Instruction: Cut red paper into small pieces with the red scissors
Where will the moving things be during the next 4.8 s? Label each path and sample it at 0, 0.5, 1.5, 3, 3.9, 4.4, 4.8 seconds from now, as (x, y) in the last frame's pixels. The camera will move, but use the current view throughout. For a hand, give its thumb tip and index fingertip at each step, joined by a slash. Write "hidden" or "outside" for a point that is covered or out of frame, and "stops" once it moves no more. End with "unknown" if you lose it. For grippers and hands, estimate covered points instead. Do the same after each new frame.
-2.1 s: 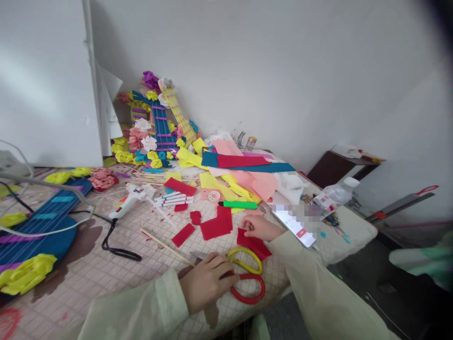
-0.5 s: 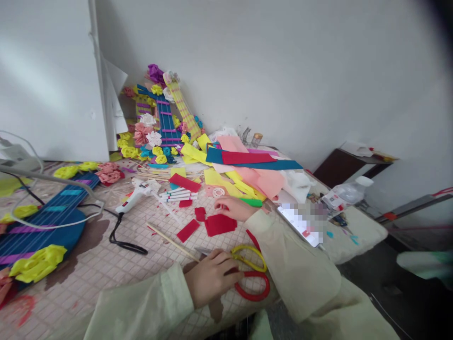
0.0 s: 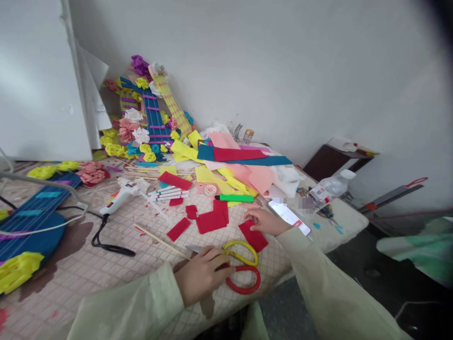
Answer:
red paper rectangle: (253, 235) (225, 207) (221, 208) (212, 218) (209, 246) (220, 217) (223, 215)
red paper rectangle: (212, 221) (212, 221) (212, 221) (204, 248) (203, 267) (228, 222) hidden
left hand: (227, 280)/(236, 272) (227, 280)/(236, 272) (214, 256)/(219, 258) (201, 234)/(199, 237) (210, 242)/(209, 245) (210, 236)/(213, 248) (212, 241)/(216, 256)
right hand: (251, 230)/(246, 224) (236, 202)/(237, 204) (222, 214)/(219, 206) (219, 218)/(220, 224) (218, 242)/(221, 238) (222, 208)/(214, 203) (187, 185)/(188, 183)

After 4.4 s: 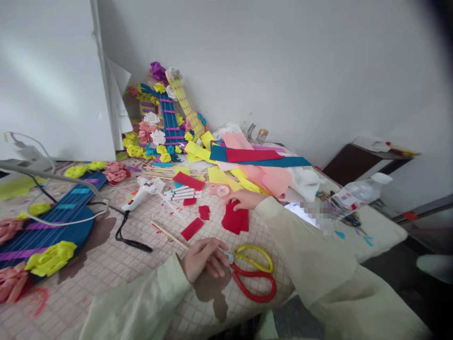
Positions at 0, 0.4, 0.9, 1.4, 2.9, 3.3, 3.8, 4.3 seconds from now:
long red paper strip: (188, 181) (188, 181) (202, 175) (230, 244) (235, 209) (240, 206) (214, 220) (193, 207)
left hand: (224, 238)/(227, 251) (226, 244)/(229, 259) (219, 241)/(226, 248) (225, 243)/(221, 247) (233, 254)/(234, 255) (233, 254)/(230, 257) (208, 221)/(213, 218) (193, 208)/(197, 211)
right hand: (235, 210)/(227, 205) (200, 185)/(201, 183) (205, 181)/(204, 177) (252, 248)/(249, 246) (237, 201)/(239, 199) (246, 195)/(247, 196) (248, 233)/(245, 230) (248, 281)/(244, 262)

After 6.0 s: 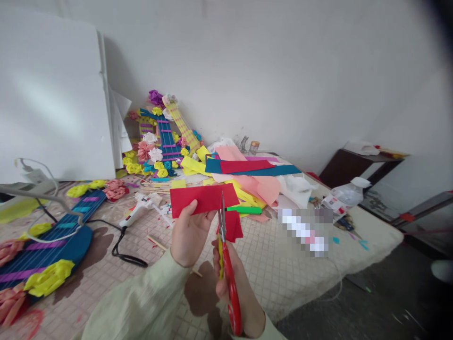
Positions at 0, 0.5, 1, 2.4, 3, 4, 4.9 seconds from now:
left hand: (197, 198)/(200, 187) (197, 198)/(201, 189) (197, 197)/(200, 198) (208, 199)/(208, 197) (207, 199)/(209, 195) (202, 199)/(207, 190) (198, 196)/(206, 184)

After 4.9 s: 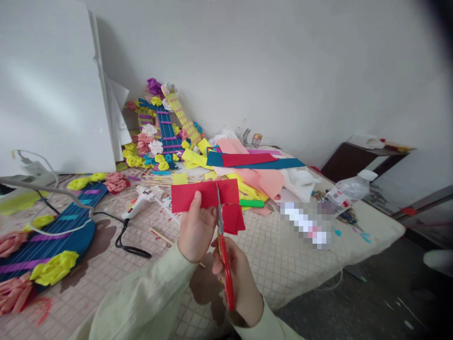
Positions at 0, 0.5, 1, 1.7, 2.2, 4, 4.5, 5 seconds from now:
scissors with red and yellow handles: (223, 246) (226, 246) (226, 246) (226, 246) (226, 246) (255, 193) (216, 181) (226, 187)
long red paper strip: (205, 194) (207, 196) (207, 196) (208, 196) (208, 196) (202, 196) (152, 169) (194, 186)
small red paper square: hidden hidden hidden hidden hidden (232, 199) (210, 191) hidden
left hand: (201, 189)/(209, 176) (201, 191)/(206, 179) (203, 192)/(207, 181) (203, 193)/(208, 184) (205, 192)/(211, 189) (209, 192)/(215, 187) (159, 165)/(168, 159) (203, 187)/(203, 195)
right hand: (212, 251)/(211, 254) (219, 241)/(216, 254) (218, 247)/(216, 255) (220, 244)/(218, 254) (218, 248)/(218, 254) (229, 205)/(239, 198) (207, 188)/(215, 186) (215, 185)/(216, 193)

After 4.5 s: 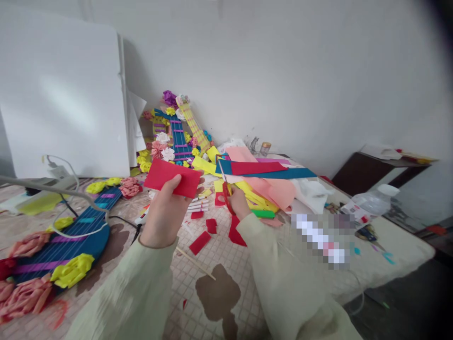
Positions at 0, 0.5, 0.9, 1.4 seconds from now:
scissors with red and yellow handles: (226, 190) (237, 196) (244, 194) (242, 195)
long red paper strip: (173, 178) (209, 196) (221, 218) (218, 219)
left hand: (179, 174)/(187, 169) (217, 197)/(217, 204) (227, 223)/(218, 232) (224, 222)/(215, 228)
right hand: (218, 196)/(225, 195) (227, 194)/(227, 201) (229, 202)/(235, 200) (227, 205)/(235, 204)

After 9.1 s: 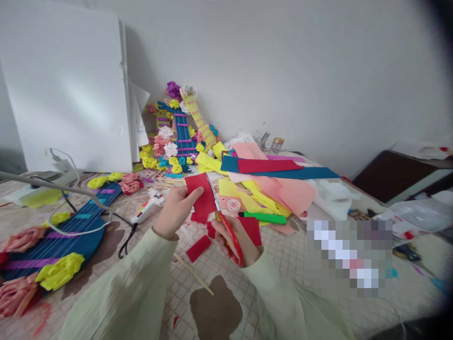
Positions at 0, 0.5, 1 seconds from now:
scissors with red and yellow handles: (224, 222) (224, 222) (231, 214)
right hand: (211, 218)/(216, 229) (211, 218)/(215, 228) (222, 205)/(225, 221)

